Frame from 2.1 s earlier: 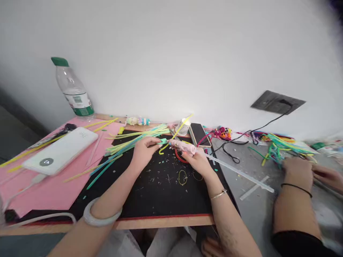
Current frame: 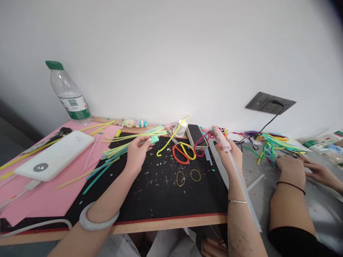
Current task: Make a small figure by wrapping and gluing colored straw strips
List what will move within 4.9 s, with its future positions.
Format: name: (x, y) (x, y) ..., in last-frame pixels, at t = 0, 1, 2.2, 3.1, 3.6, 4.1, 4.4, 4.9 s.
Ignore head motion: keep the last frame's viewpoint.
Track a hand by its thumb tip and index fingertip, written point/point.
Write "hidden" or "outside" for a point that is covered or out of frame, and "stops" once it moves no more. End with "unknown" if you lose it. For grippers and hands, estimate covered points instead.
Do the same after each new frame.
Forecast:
pink hot glue gun: (221, 139) (221, 156) stops
yellow fuzzy strip with bent end: (174, 134) (174, 134) (190, 145) (187, 153) (187, 153) (188, 153) (189, 152) (192, 149)
left hand: (152, 139)/(151, 139) (151, 137)/(150, 137) (154, 139)/(150, 141) (153, 141)/(149, 142) (154, 142)/(147, 134) (153, 139)/(152, 137) (151, 139)/(150, 140) (161, 146)/(153, 141)
right hand: (218, 145)/(218, 142) (173, 149)/(161, 145) (170, 145)/(168, 155) (160, 153)/(154, 151) (159, 154)/(156, 159) (165, 147)/(164, 154) (168, 146)/(165, 151) (170, 145)/(166, 148)

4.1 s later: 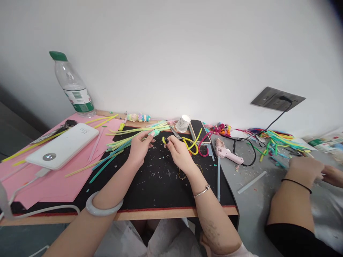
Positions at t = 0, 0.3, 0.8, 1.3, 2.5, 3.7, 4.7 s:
small mint-green figure: (155, 133) (154, 133) (160, 136) (164, 140) stops
yellow fuzzy strip with bent end: (191, 147) (192, 146) (195, 144) (196, 143) (198, 143) stops
left hand: (156, 133)/(155, 131) (154, 133)/(153, 134) (164, 140)/(156, 135) (167, 143)/(159, 137) (168, 143)/(162, 136) (168, 142)/(165, 136) (164, 141)/(163, 133)
right hand: (168, 141)/(167, 148) (171, 140)/(168, 145) (173, 139)/(169, 142) (172, 139)/(173, 142) (175, 138)/(177, 140) stops

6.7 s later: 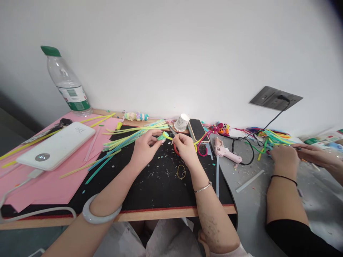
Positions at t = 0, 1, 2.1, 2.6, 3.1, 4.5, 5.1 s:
small mint-green figure: (162, 137) (165, 141) (160, 145) (159, 149) (162, 149) (163, 147) (161, 141)
yellow fuzzy strip with bent end: (196, 143) (197, 143) (195, 140) (165, 147) (165, 146) (166, 143) (165, 138)
left hand: (164, 140)/(162, 133) (165, 142)/(165, 137) (159, 146)/(163, 141) (159, 150)/(163, 146) (159, 150)/(165, 144) (160, 149)/(167, 143) (159, 142)/(163, 133)
right hand: (173, 137)/(174, 144) (174, 136)/(176, 143) (171, 141)/(172, 145) (168, 144)/(170, 147) (168, 142)/(172, 145) (170, 144)/(172, 143) (172, 142)/(173, 142)

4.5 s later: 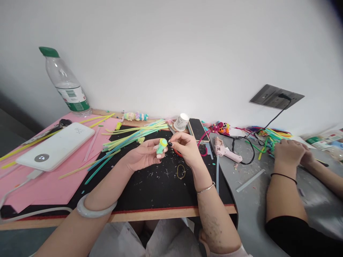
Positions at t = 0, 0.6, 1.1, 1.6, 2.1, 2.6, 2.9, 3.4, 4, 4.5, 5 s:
yellow fuzzy strip with bent end: (165, 143) (164, 138) (164, 142) (164, 141) (164, 142) (164, 143) (164, 143) (165, 144) (165, 143) (165, 144) (191, 137)
left hand: (159, 149)/(166, 143) (157, 142)/(161, 133) (157, 148)/(163, 138) (157, 146)/(162, 137) (156, 145)/(162, 138) (156, 147)/(164, 139) (156, 146)/(163, 138) (157, 147)/(164, 139) (160, 147)/(165, 141) (160, 147)/(164, 146) (163, 140)/(165, 138)
right hand: (169, 144)/(171, 143) (171, 142)/(171, 142) (170, 144)/(169, 142) (170, 144)/(169, 143) (169, 146)/(169, 144) (169, 145)/(170, 145) (170, 147)/(170, 146) (170, 145)/(170, 145) (170, 146)/(171, 142) (168, 150)/(162, 140) (170, 144)/(165, 137)

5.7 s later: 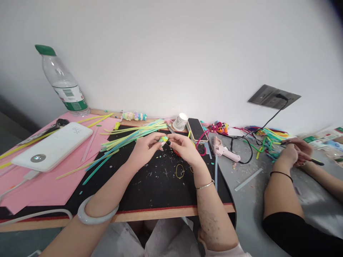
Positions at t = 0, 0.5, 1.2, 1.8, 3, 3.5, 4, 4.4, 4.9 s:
pink hot glue gun: (222, 149) (222, 149) (222, 149) (222, 149) (222, 149) (219, 147) (218, 148) (191, 144) (180, 143)
small mint-green figure: (163, 141) (163, 141) (162, 142) (161, 140) (159, 141) (158, 139) (156, 139) (158, 141) (160, 142)
yellow fuzzy strip with bent end: (189, 134) (189, 134) (190, 133) (189, 133) (180, 130) (188, 120) (189, 125) (183, 133) (182, 137)
left hand: (165, 143)/(166, 136) (164, 142)/(164, 137) (165, 141)/(164, 138) (164, 139)/(163, 136) (161, 139)/(161, 136) (160, 138)/(160, 134) (158, 137)/(155, 133) (161, 138)/(158, 138) (163, 141)/(160, 139)
right hand: (169, 143)/(165, 138) (170, 142)/(165, 138) (170, 142)/(165, 140) (169, 141)/(166, 137) (201, 134)/(202, 123) (226, 156)/(225, 146) (218, 154)/(214, 151) (190, 153)/(185, 144) (179, 150)/(176, 142)

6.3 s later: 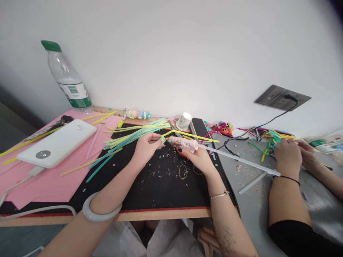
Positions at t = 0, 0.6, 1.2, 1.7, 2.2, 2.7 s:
yellow fuzzy strip with bent end: (190, 135) (191, 126) (183, 104) (171, 93) (176, 98) (153, 99)
left hand: (166, 139)/(163, 138) (165, 138)/(161, 137) (162, 137)/(160, 136) (161, 137)/(160, 136) (162, 137)/(161, 137) (158, 137)/(159, 136)

